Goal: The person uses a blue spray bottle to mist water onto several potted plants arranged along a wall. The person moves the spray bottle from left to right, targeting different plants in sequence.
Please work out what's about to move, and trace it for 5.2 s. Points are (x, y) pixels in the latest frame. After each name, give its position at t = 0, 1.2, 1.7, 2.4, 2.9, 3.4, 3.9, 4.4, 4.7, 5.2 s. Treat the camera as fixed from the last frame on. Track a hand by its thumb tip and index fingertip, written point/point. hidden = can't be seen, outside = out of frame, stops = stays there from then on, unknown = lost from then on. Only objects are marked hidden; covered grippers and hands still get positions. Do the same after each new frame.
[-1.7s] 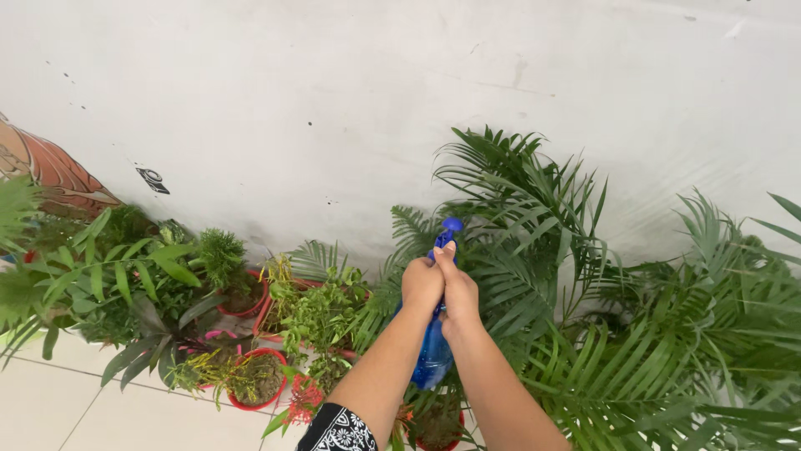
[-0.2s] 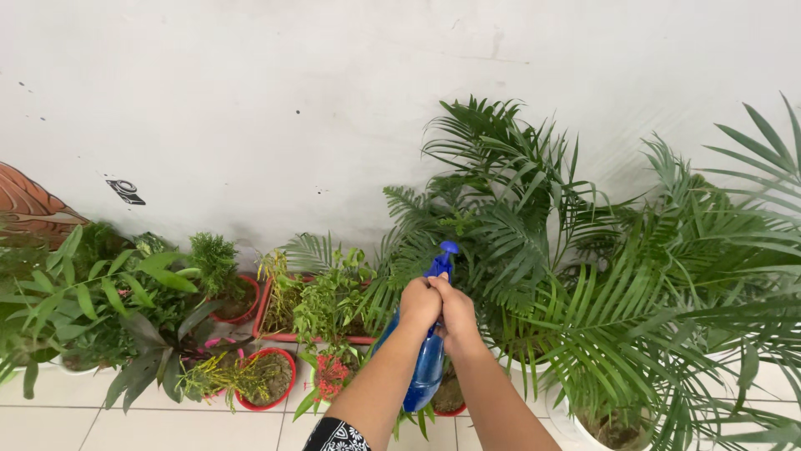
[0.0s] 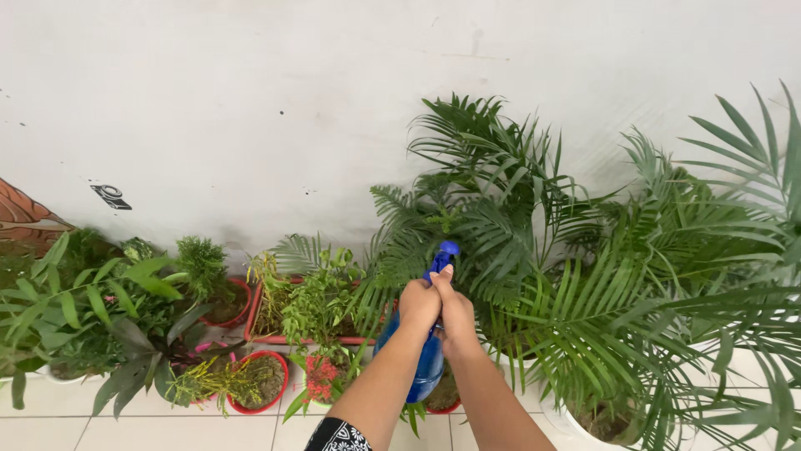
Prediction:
blue spray bottle: (425, 331) (487, 347) (479, 354) (471, 357) (455, 357) (432, 351) (408, 344) (415, 340) (424, 342) (443, 351)
left hand: (448, 270)/(439, 302) (493, 288)/(490, 317) (484, 294)/(483, 320) (473, 293)/(472, 323) (459, 292)/(458, 321) (439, 288)/(438, 317) (422, 284)/(420, 311) (429, 285)/(424, 311) (435, 285)/(432, 305) (453, 298)/(451, 315)
right hand: (437, 277)/(429, 292) (486, 297)/(478, 312) (476, 304)/(468, 316) (465, 302)/(459, 317) (449, 303)/(444, 317) (428, 297)/(424, 312) (410, 292)/(408, 308) (420, 292)/(416, 308) (425, 294)/(422, 305) (445, 304)/(443, 318)

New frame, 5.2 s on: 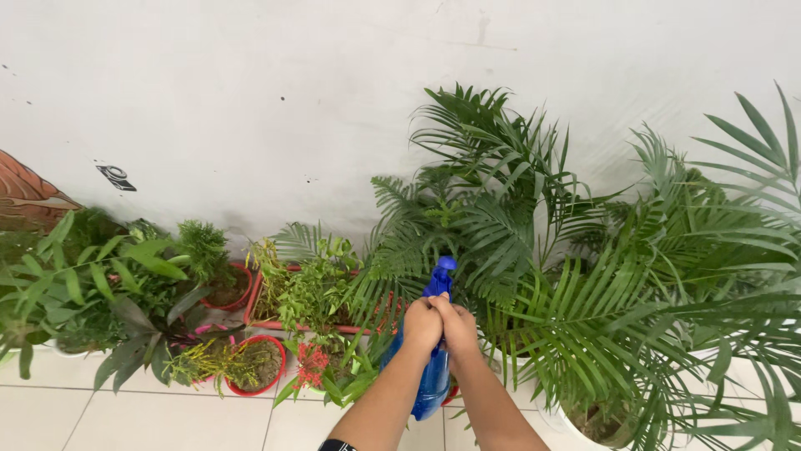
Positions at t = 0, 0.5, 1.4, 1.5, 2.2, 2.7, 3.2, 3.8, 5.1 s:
blue spray bottle: (431, 345) (438, 353) (449, 355) (455, 358) (524, 355) (585, 303) (562, 245) (514, 221) (531, 222)
left hand: (444, 292)/(442, 309) (455, 303)/(451, 320) (469, 301)/(463, 324) (473, 303)/(466, 322) (548, 303)/(538, 322) (609, 241)/(595, 264) (601, 172)/(579, 205) (554, 149)/(536, 183) (555, 150)/(543, 182)
right hand: (435, 297)/(433, 311) (446, 311)/(444, 320) (456, 309)/(454, 323) (462, 311)/(460, 323) (539, 312)/(528, 318) (606, 253)/(578, 260) (592, 180)/(562, 199) (542, 156)/(524, 178) (545, 155)/(522, 181)

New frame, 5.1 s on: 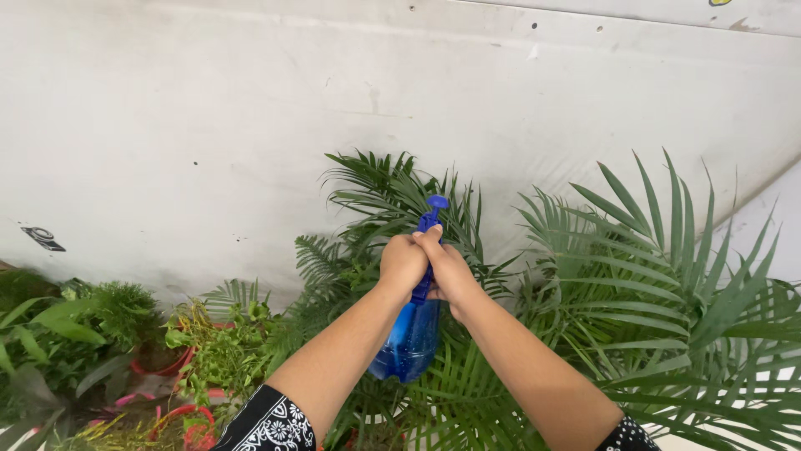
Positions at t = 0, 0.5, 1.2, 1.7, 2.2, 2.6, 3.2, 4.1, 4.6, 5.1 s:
blue spray bottle: (416, 298) (438, 303) (431, 309) (420, 309) (417, 327) (415, 326) (399, 329) (399, 341) (393, 330) (393, 325)
left hand: (435, 226)/(432, 256) (460, 236)/(455, 264) (443, 247)/(440, 267) (431, 246)/(431, 271) (426, 251)/(429, 287) (430, 264)/(430, 291) (413, 271)/(410, 301) (416, 276)/(413, 308) (413, 266)/(410, 300) (407, 259)/(408, 287)
right hand: (418, 233)/(412, 254) (444, 245)/(437, 260) (431, 255)/(426, 266) (419, 255)/(417, 270) (413, 264)/(415, 281) (412, 271)/(418, 284) (394, 280)/(397, 293) (398, 286)/(403, 308) (395, 275)/(401, 298) (390, 268)/(398, 284)

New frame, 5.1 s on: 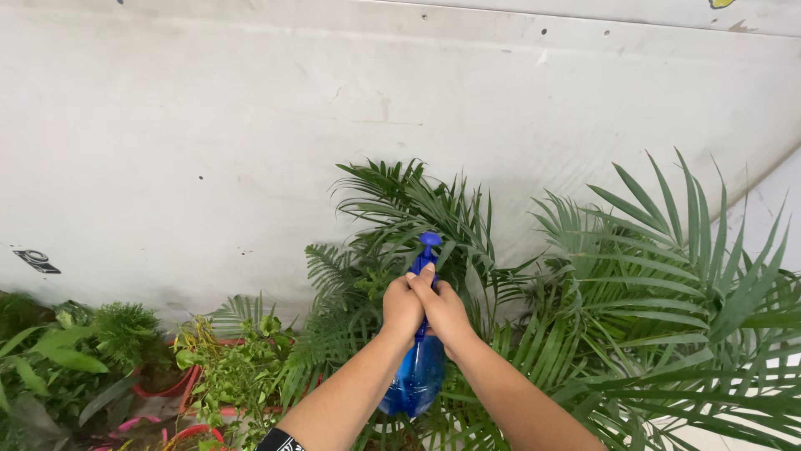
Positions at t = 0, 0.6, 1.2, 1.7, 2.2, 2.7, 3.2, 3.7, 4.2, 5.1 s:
blue spray bottle: (418, 333) (403, 333) (402, 334) (415, 334) (432, 342) (433, 347) (429, 347) (435, 347) (441, 348) (596, 397)
left hand: (429, 265)/(430, 293) (409, 266)/(413, 295) (408, 267)/(412, 299) (423, 269)/(427, 297) (437, 276)/(440, 304) (439, 280)/(443, 307) (440, 282)/(443, 307) (445, 282)/(448, 306) (464, 286)/(463, 311) (615, 322)/(608, 355)
right hand: (413, 275)/(418, 290) (396, 276)/(397, 289) (393, 280)/(395, 292) (409, 281)/(408, 295) (424, 288)/(423, 301) (426, 291)/(424, 305) (425, 293)/(424, 305) (430, 293)/(430, 302) (446, 297)/(444, 306) (606, 346)/(584, 343)

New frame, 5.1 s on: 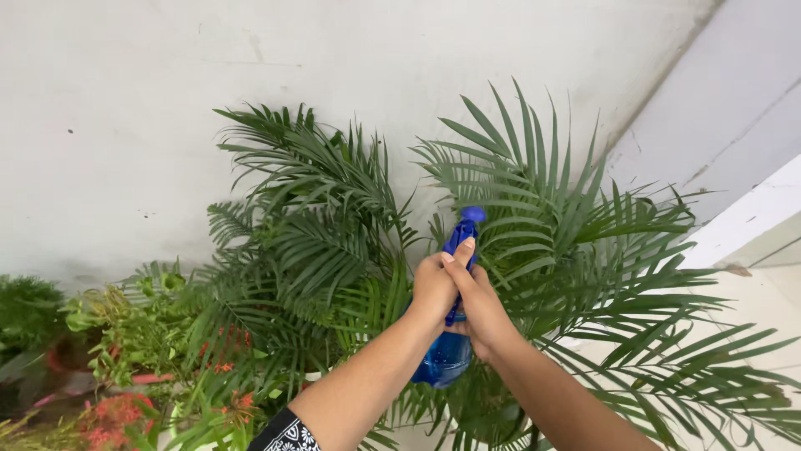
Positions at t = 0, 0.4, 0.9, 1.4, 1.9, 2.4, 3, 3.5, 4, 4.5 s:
blue spray bottle: (451, 307) (476, 352) (461, 358) (432, 369) (397, 381) (383, 390) (377, 398) (373, 400) (397, 390) (444, 390)
left hand: (467, 239)/(465, 271) (480, 282)/(486, 311) (461, 290)/(466, 319) (436, 298)/(442, 326) (404, 310)/(412, 336) (402, 327)/(404, 350) (393, 334)/(397, 358) (388, 335)/(391, 355) (410, 326)/(410, 346) (452, 329)/(456, 349)
right hand: (451, 259)/(449, 265) (473, 303)/(464, 307) (455, 311)/(444, 318) (429, 315)/(420, 321) (392, 327)/(390, 333) (382, 342)/(384, 342) (375, 349)/(378, 350) (370, 352)/(373, 348) (394, 342)/(391, 339) (442, 348)/(440, 340)

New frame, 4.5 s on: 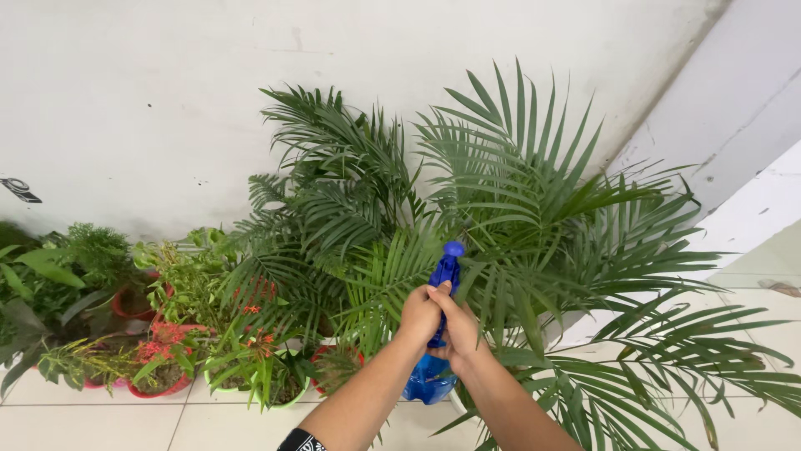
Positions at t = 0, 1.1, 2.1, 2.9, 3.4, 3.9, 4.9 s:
blue spray bottle: (436, 332) (471, 344) (431, 348) (451, 294) (574, 233) (640, 235) (633, 257)
left hand: (446, 279)/(450, 300) (493, 294)/(490, 313) (440, 292)/(444, 314) (467, 234)/(464, 266) (602, 143)/(592, 186) (725, 215)/(687, 198) (658, 227)/(660, 236)
right hand: (434, 291)/(437, 292) (481, 302)/(474, 305) (429, 307)/(425, 309) (455, 250)/(454, 256) (588, 162)/(566, 179) (734, 172)/(687, 183) (656, 207)/(637, 220)

